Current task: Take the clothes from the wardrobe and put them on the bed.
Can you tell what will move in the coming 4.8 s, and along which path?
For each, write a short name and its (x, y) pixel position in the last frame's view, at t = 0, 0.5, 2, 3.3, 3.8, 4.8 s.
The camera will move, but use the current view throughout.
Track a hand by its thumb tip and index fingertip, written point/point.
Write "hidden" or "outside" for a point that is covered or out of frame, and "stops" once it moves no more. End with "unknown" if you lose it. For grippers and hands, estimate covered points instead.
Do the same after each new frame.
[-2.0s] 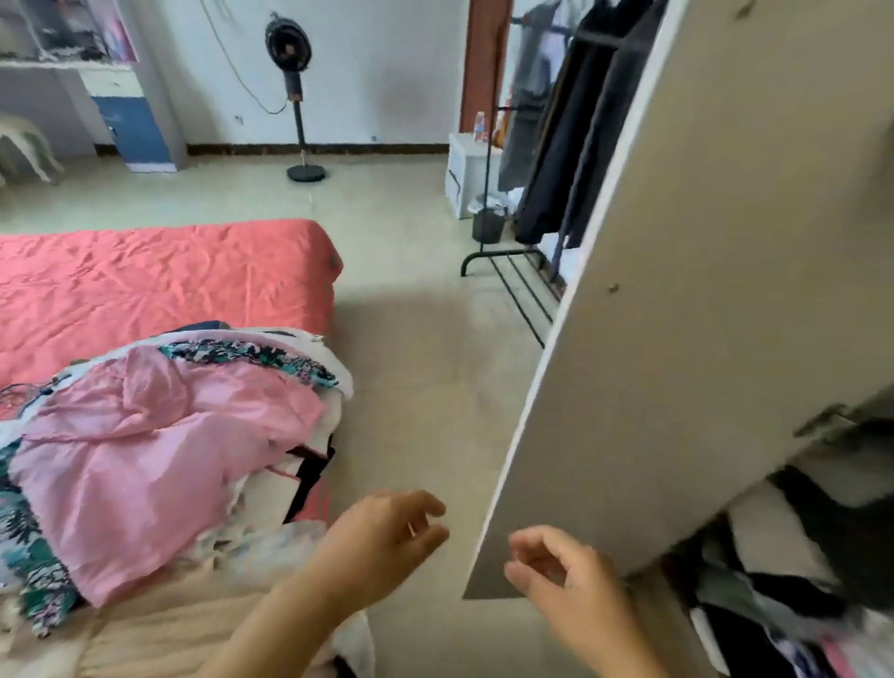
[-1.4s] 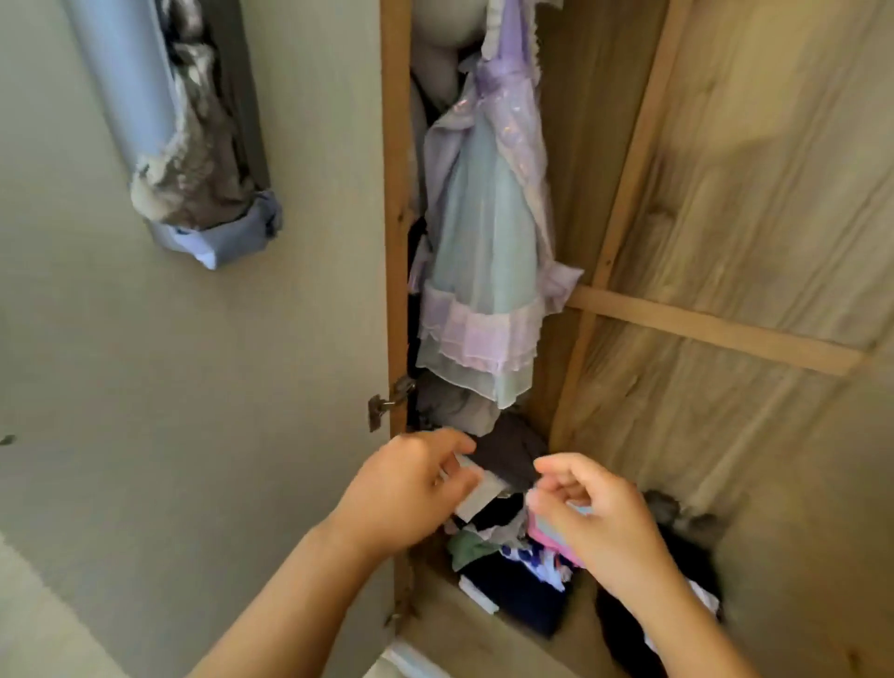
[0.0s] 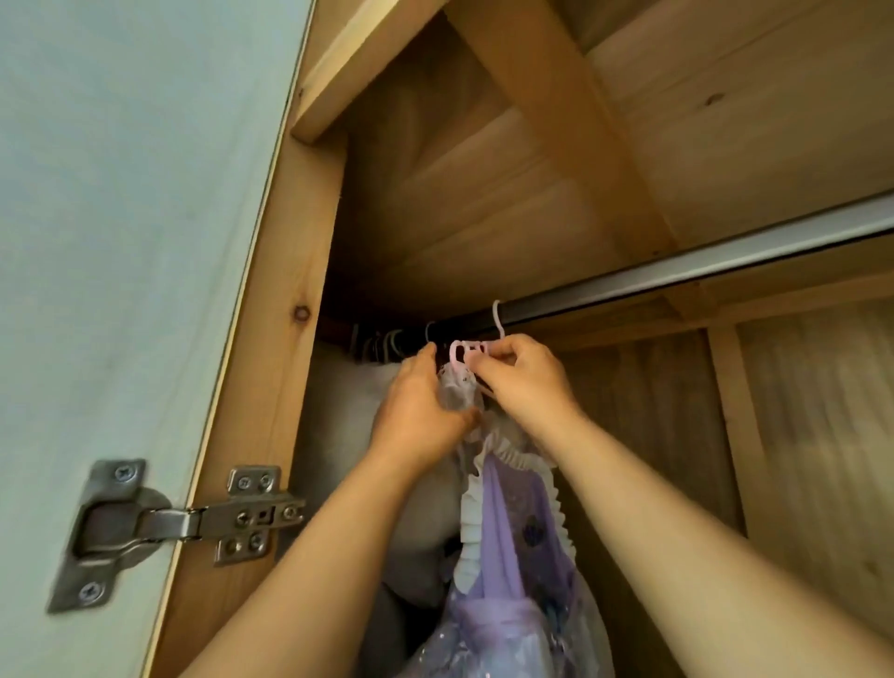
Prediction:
lilac and blue dress on pink hanger: (510, 615) (526, 581) (564, 492) (556, 478) (607, 532) outside
left hand: (478, 411)/(436, 339) (502, 422)/(491, 341) (508, 313)/(503, 312) (493, 284)/(490, 294) (539, 303)/(532, 305) outside
right hand: (464, 349)/(477, 351) (485, 334)/(486, 325) (504, 345)/(513, 331) (503, 328)/(502, 320) (573, 373)/(575, 336) unknown

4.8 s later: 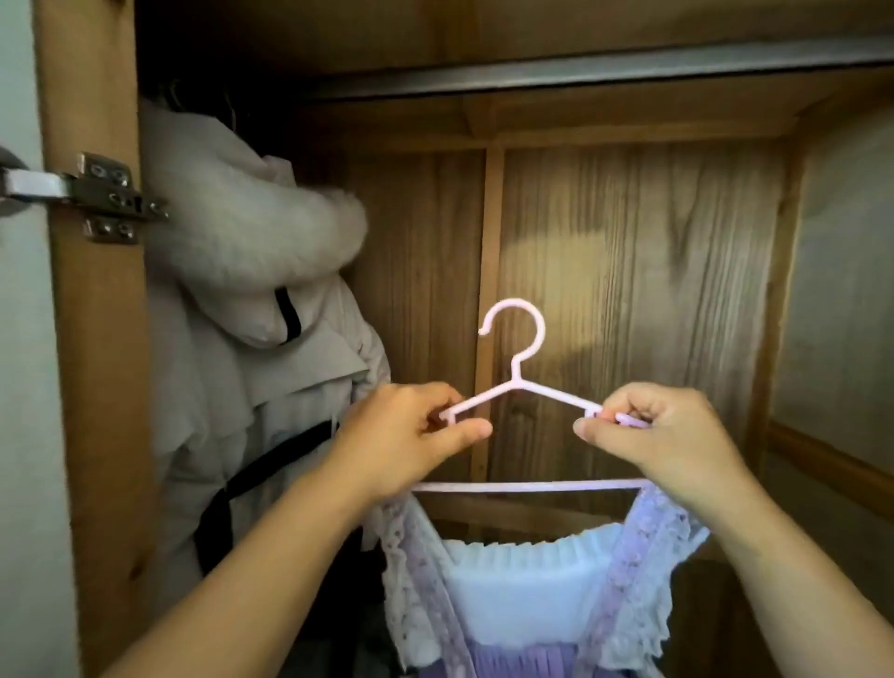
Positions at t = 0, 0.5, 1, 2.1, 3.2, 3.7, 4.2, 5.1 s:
lilac and blue dress on pink hanger: (528, 615) outside hidden hidden hidden hidden hidden hidden
left hand: (490, 418)/(474, 421) outside unknown
right hand: (571, 423)/(593, 435) outside unknown

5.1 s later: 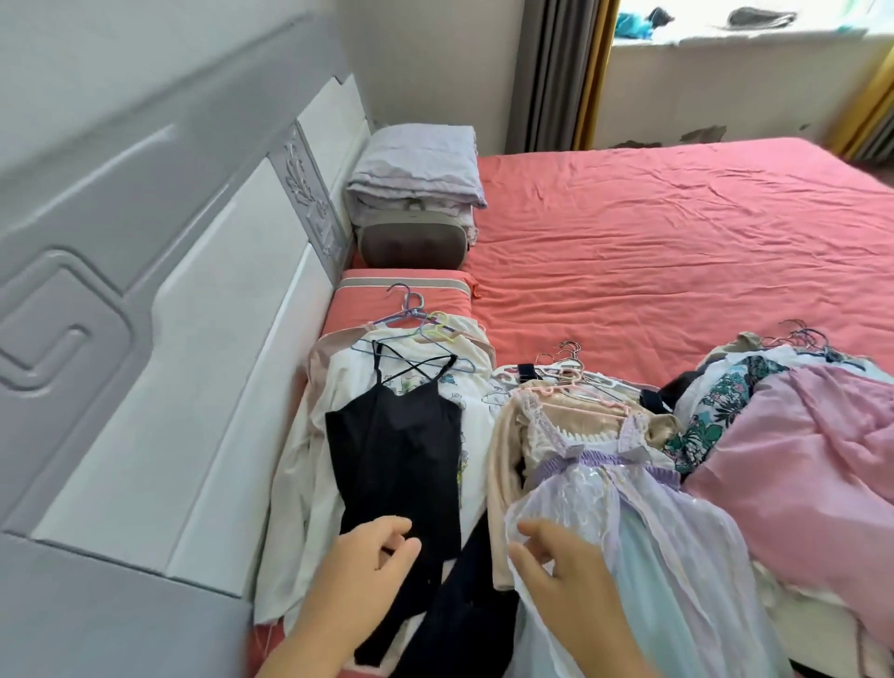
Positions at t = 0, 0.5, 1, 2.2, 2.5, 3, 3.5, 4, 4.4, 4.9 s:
pink hoodie and white shirt on hangers: (810, 468) (810, 468) (810, 468) (810, 468) (810, 468) (823, 475) (825, 473) (868, 459) outside (827, 445)
left hand: (416, 535)/(417, 510) (546, 549)/(543, 526) (748, 467)/(738, 455) (863, 405)/(847, 395) (884, 378)/(871, 371) (842, 368)/(827, 359) (840, 371)/(829, 370) outside/(853, 353) outside/(893, 354) (850, 339)/(825, 350)
right hand: (511, 545)/(511, 528) (685, 607)/(687, 583) (868, 489)/(860, 472) outside outside outside/(889, 384) outside outside outside outside

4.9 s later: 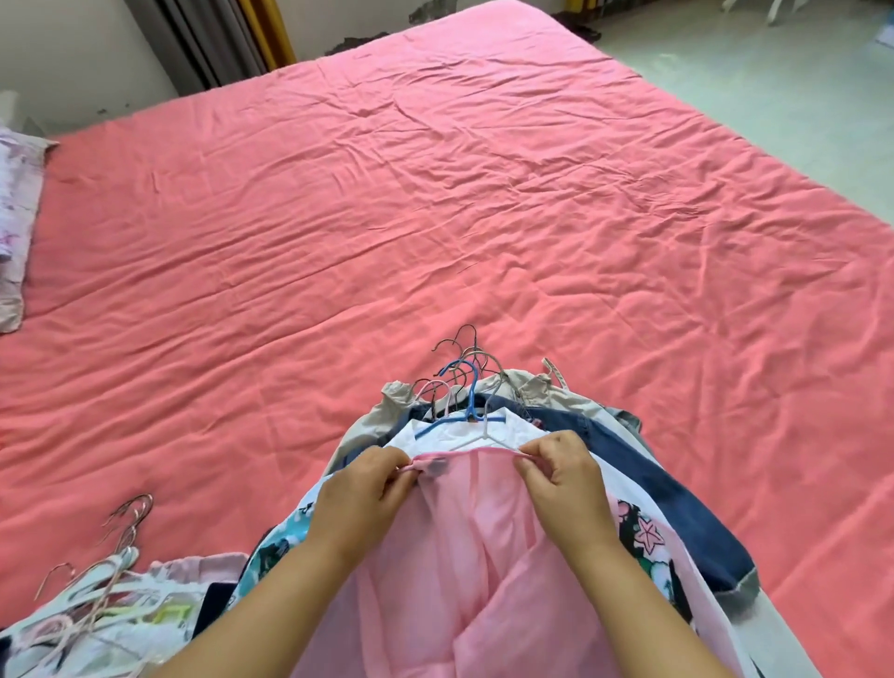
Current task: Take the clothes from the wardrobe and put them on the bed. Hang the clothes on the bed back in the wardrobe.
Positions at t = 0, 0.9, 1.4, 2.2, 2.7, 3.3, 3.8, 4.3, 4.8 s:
pink hoodie and white shirt on hangers: (468, 594) (472, 575) outside hidden hidden hidden hidden hidden hidden
left hand: (410, 472)/(406, 474) (407, 462)/(417, 446) (303, 575)/(338, 520) unknown
right hand: (519, 460)/(517, 461) (499, 461)/(549, 469) (552, 643)/(603, 607) unknown

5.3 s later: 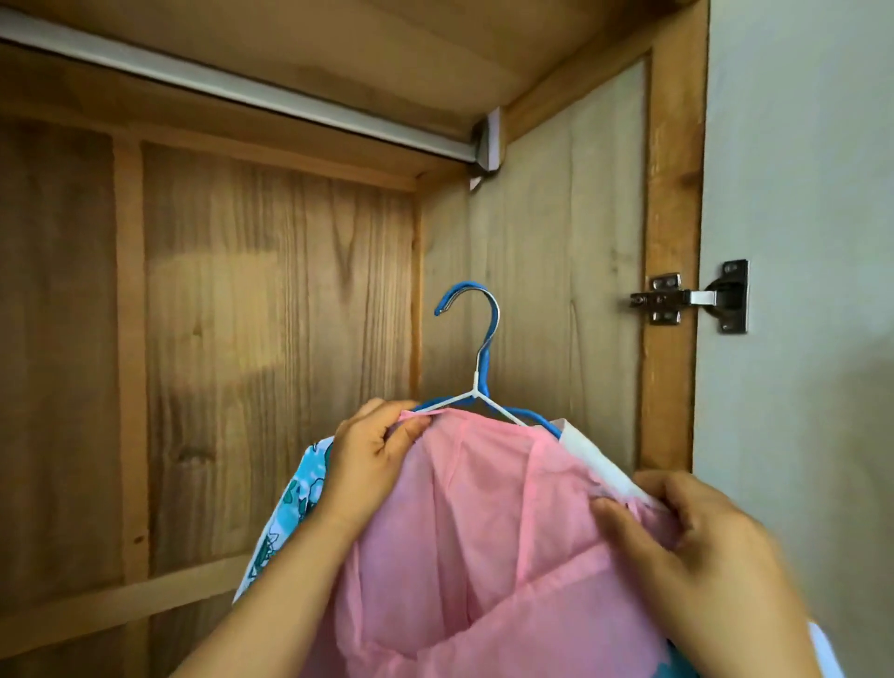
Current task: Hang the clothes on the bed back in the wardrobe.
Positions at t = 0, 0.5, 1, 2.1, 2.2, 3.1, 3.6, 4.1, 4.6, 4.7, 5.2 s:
pink hoodie and white shirt on hangers: (489, 587) (505, 455) (501, 369) (478, 343) (476, 342) (481, 392) (481, 392) (481, 392) hidden hidden hidden
left hand: (421, 415)/(429, 414) (450, 302)/(458, 300) (441, 238)/(444, 224) (438, 222)/(439, 203) (443, 209)/(445, 188) (473, 448)/(475, 409) outside unknown
right hand: (585, 507)/(604, 495) (555, 338)/(585, 319) (539, 231)/(559, 232) (515, 193)/(534, 200) (532, 194)/(539, 189) (488, 423)/(500, 401) outside/(407, 670) unknown

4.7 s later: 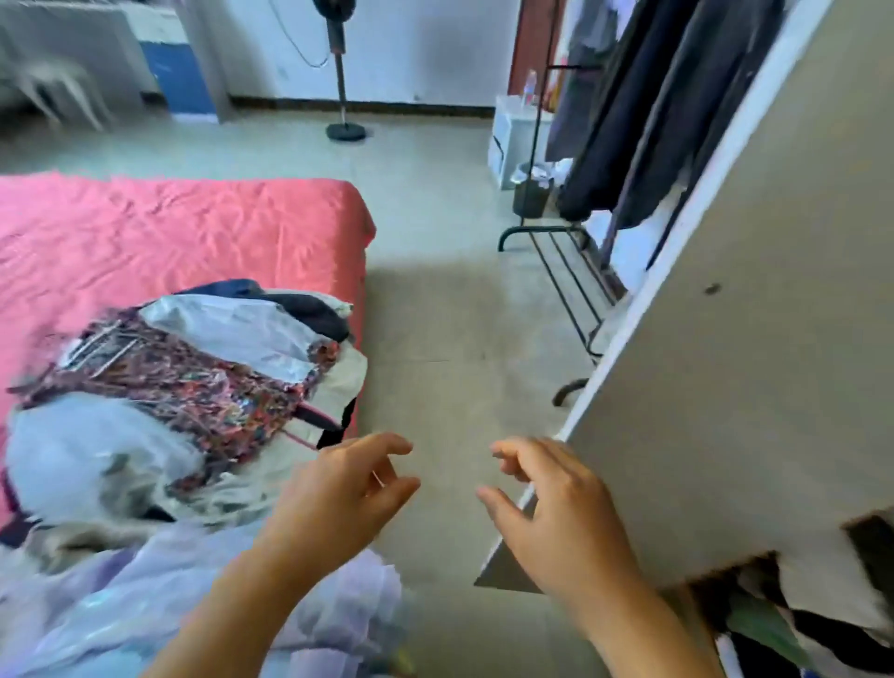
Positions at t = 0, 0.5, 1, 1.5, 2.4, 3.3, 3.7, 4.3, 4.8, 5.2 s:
grey mosaic-lined jacket and dark jacket on hangers: (189, 391) (189, 391) (189, 391) (189, 391) (176, 411) (179, 405) (178, 408) (168, 383) (146, 339) (112, 284)
left hand: (420, 480)/(416, 453) (192, 369)/(197, 357) (101, 356)/(89, 340) (91, 286)/(86, 288) (79, 375)/(52, 384) (90, 363)/(53, 375) (78, 367)/(54, 380) (58, 342)/(48, 338) (37, 275)/(18, 298) outside
right hand: (477, 491)/(486, 460) (245, 347)/(252, 332) (156, 311)/(149, 297) (140, 267)/(134, 261) (113, 337)/(110, 322) (118, 340)/(129, 325) (119, 344)/(121, 330) (150, 319)/(129, 293) (109, 259)/(110, 246) (78, 187)/(91, 169)

